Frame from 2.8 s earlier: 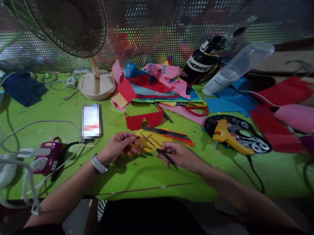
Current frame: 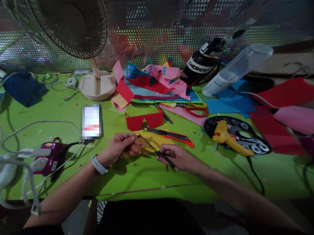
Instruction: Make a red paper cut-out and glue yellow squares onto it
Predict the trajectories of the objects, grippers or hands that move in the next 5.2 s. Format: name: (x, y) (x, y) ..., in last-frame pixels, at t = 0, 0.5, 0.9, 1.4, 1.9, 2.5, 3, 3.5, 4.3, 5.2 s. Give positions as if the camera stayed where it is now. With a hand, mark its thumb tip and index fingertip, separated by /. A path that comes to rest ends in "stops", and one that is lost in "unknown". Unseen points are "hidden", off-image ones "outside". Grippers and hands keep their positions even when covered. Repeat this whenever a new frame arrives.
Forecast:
left hand: (138, 137)/(138, 140) (138, 137)/(138, 140) (136, 136)/(138, 138) (137, 136)/(139, 135) (137, 136)/(140, 134) (138, 136)/(140, 134) (139, 136)/(139, 140) (137, 135)/(137, 138) (140, 137)/(139, 141) (139, 138)/(139, 141)

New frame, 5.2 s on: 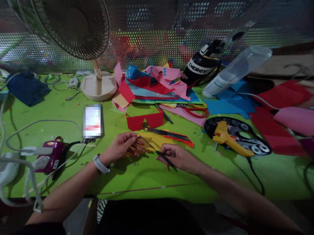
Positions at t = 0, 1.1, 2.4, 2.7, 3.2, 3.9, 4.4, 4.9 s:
black-handled scissors: (159, 153) (158, 153) (156, 154) (164, 144) (190, 117) (182, 119) (183, 125) (183, 125)
yellow hot glue gun: (228, 138) (228, 138) (228, 138) (228, 138) (228, 138) (228, 138) (228, 138) (221, 135)
left hand: (139, 137)/(139, 140) (135, 135)/(139, 134) (138, 137)/(141, 136) (131, 128)/(133, 129) (119, 123)/(119, 110) (130, 127)/(129, 112) (145, 107)/(143, 90) (147, 114)/(147, 101)
right hand: (155, 162)/(163, 158) (154, 164)/(162, 158) (152, 164)/(162, 159) (160, 151)/(167, 150) (190, 122)/(194, 123) (181, 120)/(182, 119) (197, 127)/(194, 123) (216, 137)/(221, 131)

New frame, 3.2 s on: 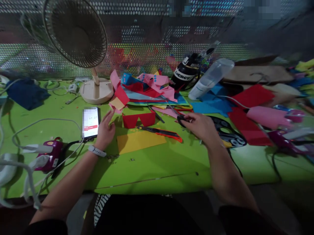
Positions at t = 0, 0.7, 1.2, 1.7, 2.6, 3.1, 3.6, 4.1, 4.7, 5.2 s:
black-handled scissors: (179, 116) (172, 119) (173, 123) stops
red glasses-shaped paper cut-out: (139, 119) (139, 119) (139, 119) (144, 121) (135, 123) (136, 125) (138, 123) (137, 123) (136, 120) (142, 124)
yellow hot glue gun: (225, 142) (225, 142) (225, 142) (205, 131) (208, 124) (148, 136) (143, 139) stops
left hand: (116, 123)/(116, 111) (126, 126)/(125, 113) (139, 108)/(136, 93) (141, 114)/(140, 103) (124, 119)/(123, 112) (124, 121)/(125, 119) (123, 128)/(126, 117) (123, 126)/(125, 118) (127, 130)/(123, 122) (123, 129)/(124, 122)
right hand: (178, 121)/(182, 121) (171, 120)/(172, 118) (185, 125)/(182, 122) (202, 133)/(206, 128) (203, 129)/(203, 125) (144, 129)/(146, 126) (141, 140)/(143, 136) (139, 141)/(143, 137) stops

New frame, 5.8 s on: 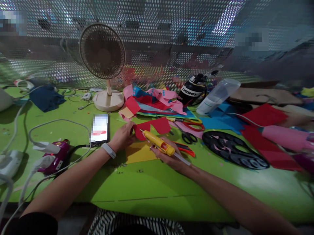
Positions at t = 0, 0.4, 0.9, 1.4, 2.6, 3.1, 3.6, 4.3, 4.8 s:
red glasses-shaped paper cut-out: (152, 127) (154, 134) (151, 135) (151, 135) (150, 135) (150, 135) (149, 134) (143, 126) (143, 118)
yellow hot glue gun: (159, 142) (158, 143) (156, 142) (156, 143) (155, 142) (155, 142) (158, 143) (206, 135) (223, 142)
left hand: (134, 135)/(135, 130) (138, 142)/(138, 131) (131, 136)/(137, 130) (133, 135)/(137, 130) (133, 135)/(137, 130) (133, 134)/(137, 131) (131, 134)/(135, 129) (134, 130)/(128, 123) (133, 130)/(131, 121)
right hand: (152, 149)/(154, 147) (151, 150)/(155, 148) (150, 150)/(153, 149) (148, 150)/(153, 149) (148, 150)/(153, 150) (148, 150)/(152, 151) (152, 150)/(157, 150) (201, 141)/(206, 136) (222, 146)/(228, 144)

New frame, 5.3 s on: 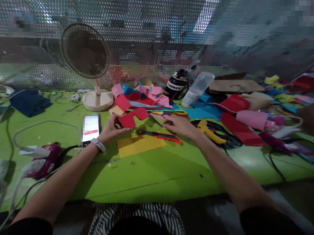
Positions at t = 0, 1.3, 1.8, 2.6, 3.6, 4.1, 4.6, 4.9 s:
thin metal tweezers: (156, 121) (161, 114) (164, 117) (160, 122) (163, 127) (163, 132) (159, 134) (157, 135)
right hand: (162, 125)/(163, 126) (160, 115)/(160, 115) (156, 116)/(158, 120) (151, 124)/(151, 125) (151, 128)/(150, 127) (152, 133)/(152, 132) (150, 135)/(149, 134) (149, 137)/(147, 134)

